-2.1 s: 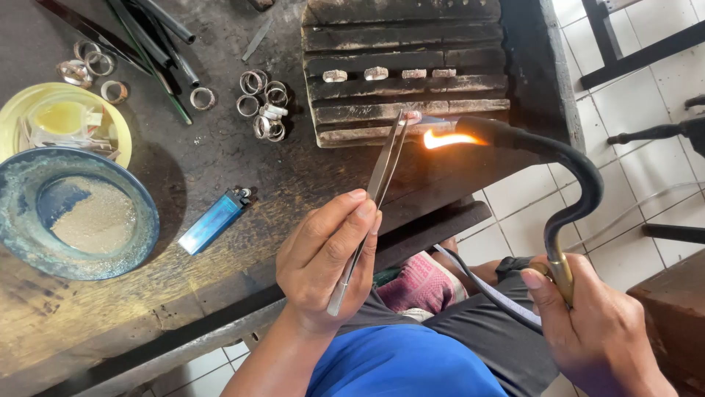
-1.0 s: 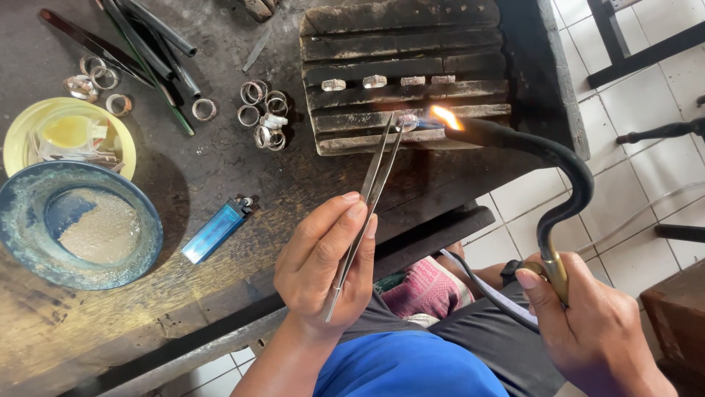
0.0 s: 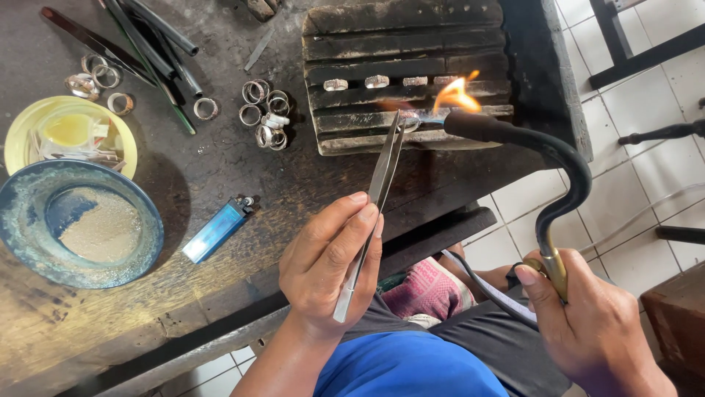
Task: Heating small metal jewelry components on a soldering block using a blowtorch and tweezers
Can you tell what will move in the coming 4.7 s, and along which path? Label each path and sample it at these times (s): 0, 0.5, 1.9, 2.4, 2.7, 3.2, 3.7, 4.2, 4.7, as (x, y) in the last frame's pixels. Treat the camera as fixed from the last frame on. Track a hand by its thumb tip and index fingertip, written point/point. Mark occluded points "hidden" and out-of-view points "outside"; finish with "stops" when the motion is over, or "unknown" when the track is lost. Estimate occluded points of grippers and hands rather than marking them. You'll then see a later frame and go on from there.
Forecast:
steel tweezers: (371, 215) (356, 215) (361, 215) (360, 218) (360, 219) (361, 218) (363, 222) (365, 220) (365, 217)
curved black blowtorch with brass handle: (580, 186) (617, 192) (614, 189) (595, 190) (610, 187) (589, 186) (585, 186) (580, 187) (598, 188)
left hand: (378, 217)/(372, 213) (364, 221)/(356, 208) (369, 218)/(362, 210) (368, 220)/(361, 212) (367, 219)/(362, 213) (368, 220)/(361, 212) (371, 224)/(365, 216) stops
right hand: (531, 276)/(536, 273) (563, 282)/(572, 270) (555, 285)/(563, 274) (544, 288)/(552, 280) (552, 287)/(557, 281) (540, 285)/(546, 281) (535, 288)/(543, 280) (532, 287)/(540, 281) (542, 284)/(548, 276)

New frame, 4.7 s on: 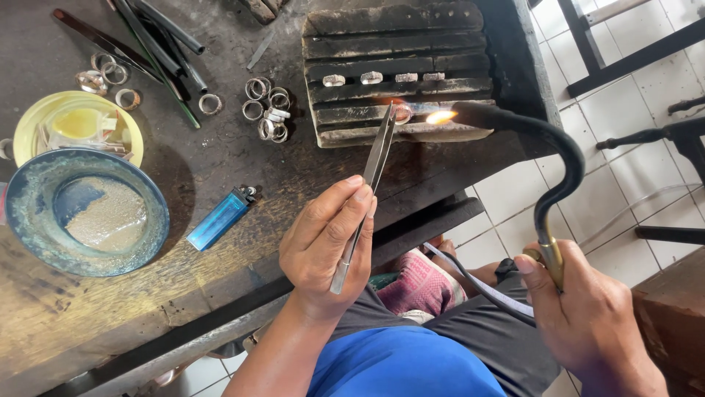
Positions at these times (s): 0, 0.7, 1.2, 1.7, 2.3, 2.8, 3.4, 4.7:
steel tweezers: (366, 196) (368, 198) (367, 197) (368, 198) (368, 198) (368, 198) (347, 194) (362, 191)
curved black blowtorch with brass handle: (574, 174) (562, 183) (562, 184) (569, 185) (558, 182) (562, 183) (664, 158) (566, 168)
left hand: (371, 203)/(369, 195) (373, 204)/(371, 193) (372, 202)/(371, 194) (372, 202)/(371, 194) (374, 202)/(371, 191) (374, 203)/(371, 193) (358, 200)/(347, 187) (370, 193)/(368, 178)
right hand: (527, 264)/(533, 258) (521, 269)/(524, 264) (520, 269)/(525, 265) (525, 270)/(531, 262) (521, 267)/(525, 263) (521, 266)/(527, 259) (552, 250)/(553, 249) (524, 257)/(529, 251)

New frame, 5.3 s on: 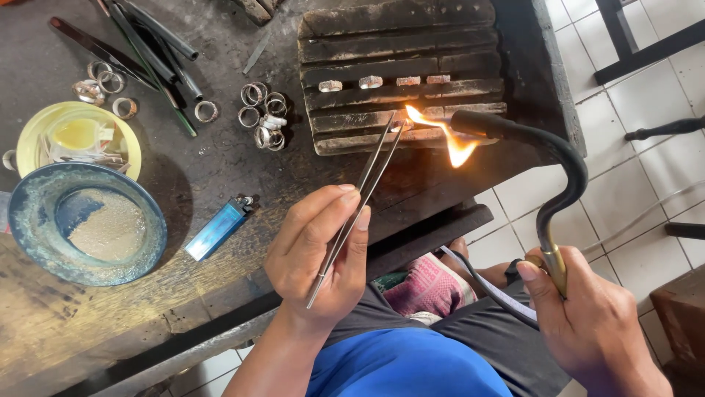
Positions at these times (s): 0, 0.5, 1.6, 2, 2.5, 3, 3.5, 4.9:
steel tweezers: (354, 212) (348, 216) (373, 226) stops
curved black blowtorch with brass handle: (577, 180) (602, 177) (575, 203) (585, 201) (577, 202) (602, 204) (589, 203) (585, 203)
left hand: (363, 212)/(356, 199) (356, 221)/(348, 204) (378, 228)/(375, 223) stops
right hand: (531, 271)/(537, 265) (539, 268)/(545, 267) (523, 286)/(524, 279) (527, 284)/(528, 276) (522, 283)/(520, 281) (532, 287)/(535, 276) (526, 282)/(513, 277) (525, 282)/(521, 280)

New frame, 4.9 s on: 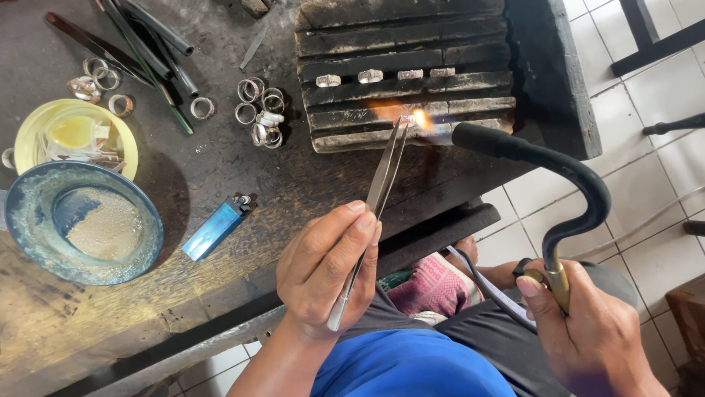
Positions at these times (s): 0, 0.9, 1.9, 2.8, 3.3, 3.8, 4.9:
curved black blowtorch with brass handle: (598, 203) (610, 200) (611, 203) (665, 197) (621, 201) (594, 201) (566, 200)
left hand: (376, 226)/(370, 221) (375, 226)/(368, 222) (373, 227)/(370, 221) (373, 230)/(365, 222) (378, 224)/(374, 215) (362, 225)/(357, 216) (362, 228)/(353, 220)
right hand: (532, 285)/(529, 282) (539, 285)/(542, 281) (533, 284)/(536, 285) (546, 277)/(546, 267) (535, 279)/(535, 281) (530, 280)/(526, 275) (518, 277)/(515, 271)

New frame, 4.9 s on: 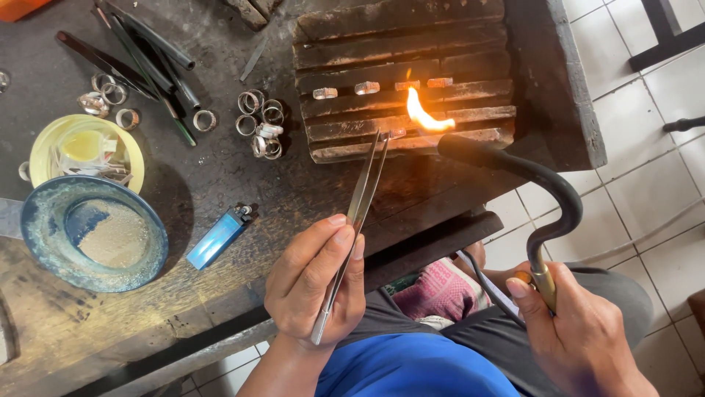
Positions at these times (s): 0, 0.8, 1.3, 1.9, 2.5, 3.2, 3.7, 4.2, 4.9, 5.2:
steel tweezers: (350, 236) (350, 236) (348, 235) (347, 236) (343, 231) (346, 228) (343, 237) (346, 223) (320, 234) (283, 255)
curved black blowtorch with brass handle: (572, 208) (570, 206) (571, 204) (580, 199) (608, 169) (610, 164) (605, 165) (609, 165) (681, 133) (679, 154)
silver ring: (393, 132) (392, 134) (391, 133) (387, 135) (391, 134) (390, 133) (389, 138) (389, 135) (389, 152) (373, 162)
left hand: (357, 242)/(348, 236) (356, 241)/(349, 235) (355, 239)/(346, 233) (354, 240)/(347, 233) (352, 235)/(342, 228) (353, 231)/(346, 221) (351, 242)/(344, 233) (354, 229)/(343, 218) (327, 228)/(328, 217) (297, 254)/(291, 234)
right hand: (522, 287)/(519, 281) (522, 287)/(526, 277) (523, 286)/(527, 276) (525, 281)/(528, 273) (535, 263)/(539, 262) (542, 264)/(547, 263) (540, 262)/(542, 265) (539, 266)/(542, 268) (562, 260)/(557, 268) (585, 267)/(582, 275)

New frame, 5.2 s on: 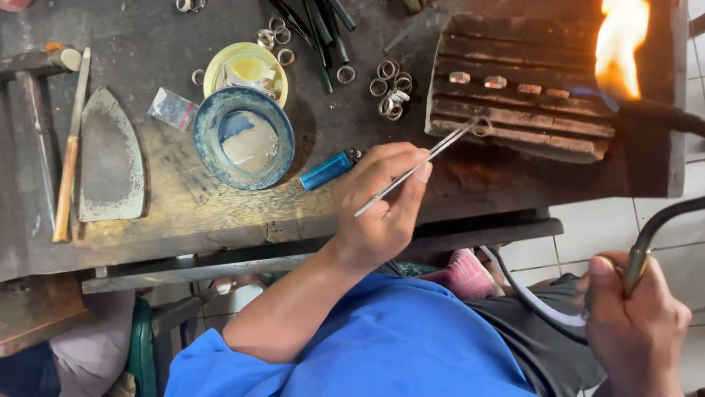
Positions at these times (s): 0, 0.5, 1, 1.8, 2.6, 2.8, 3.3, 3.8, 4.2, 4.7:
steel tweezers: (414, 169) (245, 234) (149, 83) (371, 199) (382, 203) stops
curved black blowtorch with brass handle: (689, 182) (634, 163) (584, 135) (656, 170) (657, 174) (621, 171) (654, 171) (624, 174) (660, 170) (628, 179)
silver ring: (480, 127) (312, 155) (212, 64) (268, 50) stops
left hand: (425, 169)/(425, 155) (255, 228)/(250, 216) (163, 79)/(166, 72) (378, 200)/(374, 187) (389, 204)/(385, 193) stops
right hand: (602, 260)/(598, 270) (572, 267)/(570, 277) (579, 257)/(571, 258) (608, 267)/(627, 285) (600, 266)/(609, 278) (589, 263)/(611, 283) (599, 267)/(612, 288) (589, 268)/(608, 285) (603, 269)/(628, 294) (613, 279)/(645, 290)

